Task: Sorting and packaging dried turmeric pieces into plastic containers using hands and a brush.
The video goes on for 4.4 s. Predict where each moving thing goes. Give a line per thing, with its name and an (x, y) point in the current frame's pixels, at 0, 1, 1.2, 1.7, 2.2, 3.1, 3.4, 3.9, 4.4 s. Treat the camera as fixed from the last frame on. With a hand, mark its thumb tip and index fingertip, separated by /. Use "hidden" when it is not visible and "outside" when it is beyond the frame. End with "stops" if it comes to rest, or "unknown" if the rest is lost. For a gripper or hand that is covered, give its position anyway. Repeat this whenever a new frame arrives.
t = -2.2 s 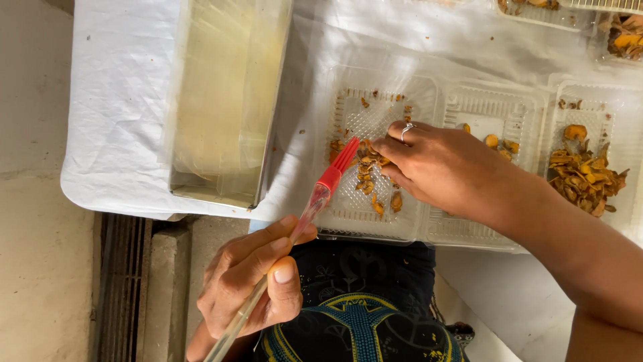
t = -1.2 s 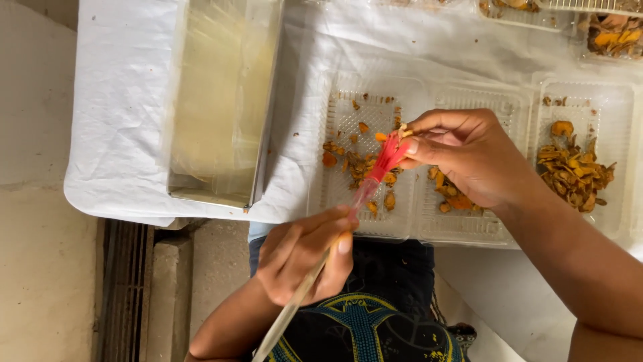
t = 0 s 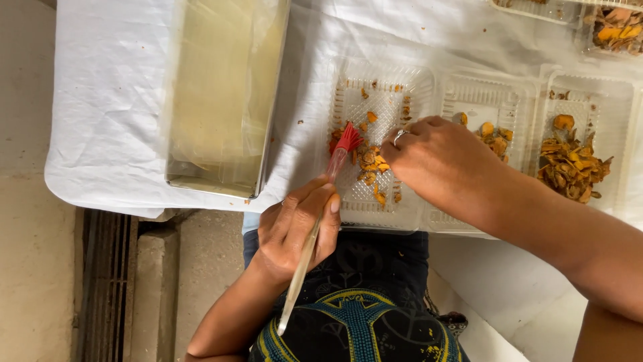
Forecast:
red silicone brush with clear handle: (320, 209) (352, 231) (330, 232) (333, 245) (343, 231) (339, 206) (343, 179) (374, 169) (369, 193)
pinch of dried turmeric pieces: (380, 156) (404, 126) (450, 143) hidden hidden hidden hidden hidden hidden
left hand: (335, 199)/(333, 189) (359, 238)/(357, 220) (337, 234)/(337, 222) (355, 231)/(360, 223) (372, 215)/(370, 210) (368, 193)/(356, 197) (385, 154)/(383, 181) (399, 155)/(392, 147) (409, 171)/(397, 170)
right hand: (416, 154)/(405, 158) (413, 146)/(401, 124) (461, 159)/(454, 132) (447, 160)/(438, 134) (438, 167)/(418, 138) (432, 166)/(413, 145) (431, 164)/(418, 141) (429, 168)/(428, 151) (430, 167)/(428, 155)

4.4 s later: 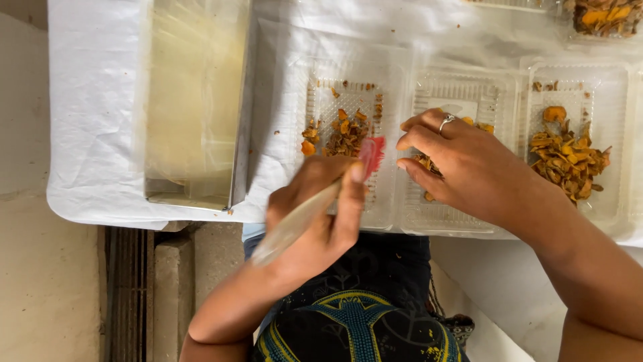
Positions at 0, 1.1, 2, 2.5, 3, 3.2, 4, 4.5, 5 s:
red silicone brush with clear handle: (323, 199) (379, 103) (336, 135) (350, 170) (372, 159) (360, 190) (222, 251) (185, 250) (235, 239)
left hand: (357, 176)/(353, 174) (388, 108)/(377, 98) (356, 124)/(350, 112) (375, 138)/(361, 133) (382, 159)/(376, 157) (365, 170)/(373, 158) (244, 259)/(240, 230) (195, 270)/(187, 240) (231, 275)/(226, 243)
right hand: (405, 168)/(404, 155) (403, 172)/(404, 157) (403, 177)/(401, 157) (401, 178)/(394, 154) (401, 178)/(395, 155) (403, 178)/(394, 153) (377, 167)/(375, 135) (327, 151)/(301, 140) (368, 135)/(358, 127)

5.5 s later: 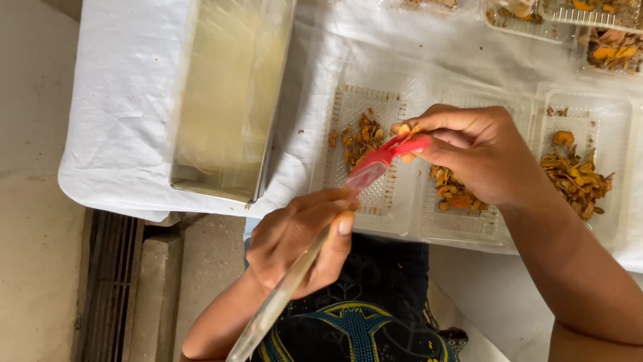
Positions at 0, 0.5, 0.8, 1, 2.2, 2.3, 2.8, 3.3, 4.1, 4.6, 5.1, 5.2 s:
red silicone brush with clear handle: (327, 233) (290, 224) (274, 227) (271, 224) (311, 228) (311, 224) (285, 234) (269, 236) (264, 232) (276, 225) (317, 222) (302, 228)
pinch of dried turmeric pieces: hidden (366, 149) (366, 149) (355, 148) (401, 130) (400, 134) hidden hidden hidden hidden hidden hidden
pinch of dried turmeric pieces: hidden hidden hidden hidden hidden hidden (351, 157) (351, 157) (350, 146) (361, 141) (398, 115) (414, 116)
left hand: (347, 218)/(346, 207) (307, 208)/(310, 200) (289, 230)/(283, 218) (284, 226)/(282, 217) (317, 234)/(311, 223) (322, 222)/(322, 209) (302, 218)/(302, 210) (281, 232)/(275, 224) (276, 229)/(271, 221) (286, 227)/(280, 211) (333, 210)/(334, 203) (316, 216)/(321, 207)
right hand: (411, 148)/(399, 130) (480, 156)/(476, 124) (356, 168)/(364, 121) (359, 160)/(374, 151) (414, 131)/(404, 117) (411, 135)/(403, 123) (484, 187)/(492, 151) (344, 194)/(340, 130) (366, 175)/(370, 153) (377, 152)/(368, 135) (419, 119)/(409, 103) (437, 123)/(425, 107)

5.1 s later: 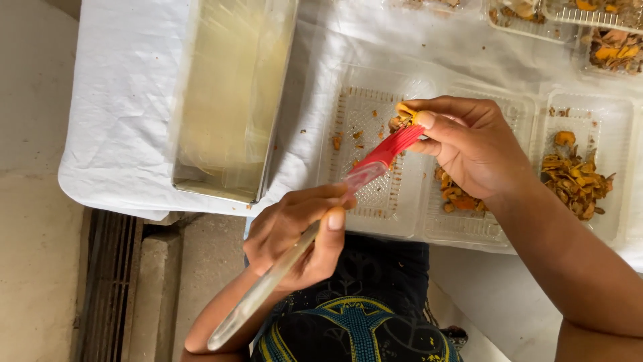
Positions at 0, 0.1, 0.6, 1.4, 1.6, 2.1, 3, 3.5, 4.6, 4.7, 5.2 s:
red silicone brush with clear handle: (321, 223) (306, 229) (325, 214) (367, 165) (350, 171) (303, 199) (248, 232) (242, 238) (322, 220) (306, 230) (266, 238)
pinch of dried turmeric pieces: (404, 118) (420, 119) hidden hidden hidden hidden hidden hidden hidden hidden hidden
pinch of dried turmeric pieces: hidden hidden hidden hidden hidden (380, 145) (360, 147) (366, 148) (407, 129) (432, 132) hidden
left hand: (337, 211)/(338, 205) (321, 218)/(325, 208) (360, 200)/(367, 208) (395, 156)/(387, 136) (380, 154)/(375, 136) (350, 193)/(340, 195) (237, 245)/(229, 234) (229, 257)/(227, 237) (340, 209)/(343, 206) (323, 223)/(328, 212) (273, 243)/(277, 228)
right hand: (421, 121)/(411, 105) (439, 125)/(428, 109) (463, 171)/(457, 147) (434, 187)/(426, 163) (437, 190)/(426, 162) (436, 191)/(425, 163) (352, 158)/(351, 129) (372, 182)/(362, 126) (413, 128)/(406, 114) (437, 127)/(426, 126) (437, 136)/(432, 115)

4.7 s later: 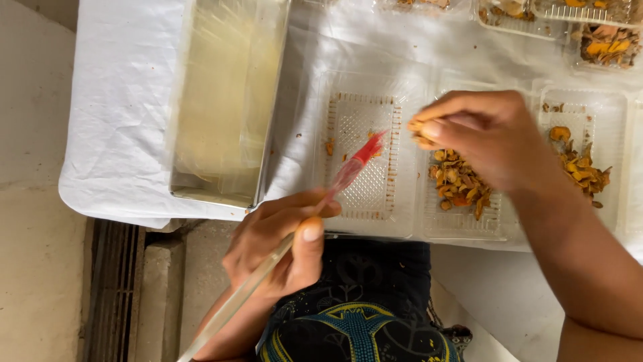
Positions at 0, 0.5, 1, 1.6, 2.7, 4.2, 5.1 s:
red silicone brush with clear handle: (298, 231) (260, 239) (255, 235) (256, 246) (255, 247) (266, 241) (290, 233)
left hand: (314, 224)/(320, 213) (265, 244)/(270, 230) (255, 251)/(253, 234) (256, 262)/(252, 247) (256, 263)/(246, 245) (270, 242)/(264, 230) (298, 241)/(292, 228)
right hand: (428, 127)/(417, 126) (428, 136)/(423, 116) (334, 150)/(330, 151) (374, 150)/(384, 147) (363, 151)/(360, 137) (372, 166)/(364, 168) (465, 176)/(457, 161)

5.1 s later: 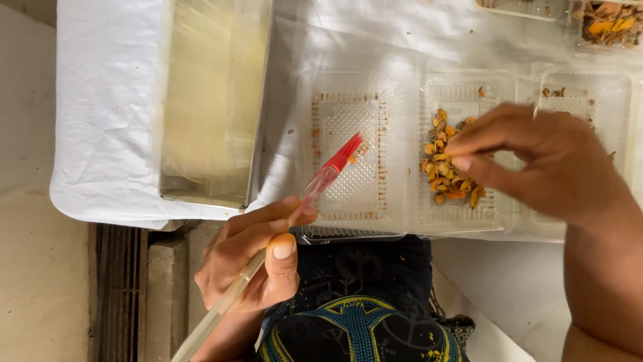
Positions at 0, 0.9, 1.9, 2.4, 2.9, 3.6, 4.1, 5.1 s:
red silicone brush with clear handle: (279, 234) (302, 221) (131, 3) stops
small clear plastic bag: hidden hidden hidden hidden (466, 197) (516, 181) (476, 213) (483, 173)
left hand: (286, 244)/(280, 231) (316, 261)/(315, 232) unknown
right hand: (461, 167)/(453, 152) (412, 244)/(415, 231) (415, 230)/(411, 216) (400, 226)/(398, 216) (529, 305)/(548, 108) (437, 181)/(560, 117) (449, 171)/(519, 137) (411, 179)/(575, 117)

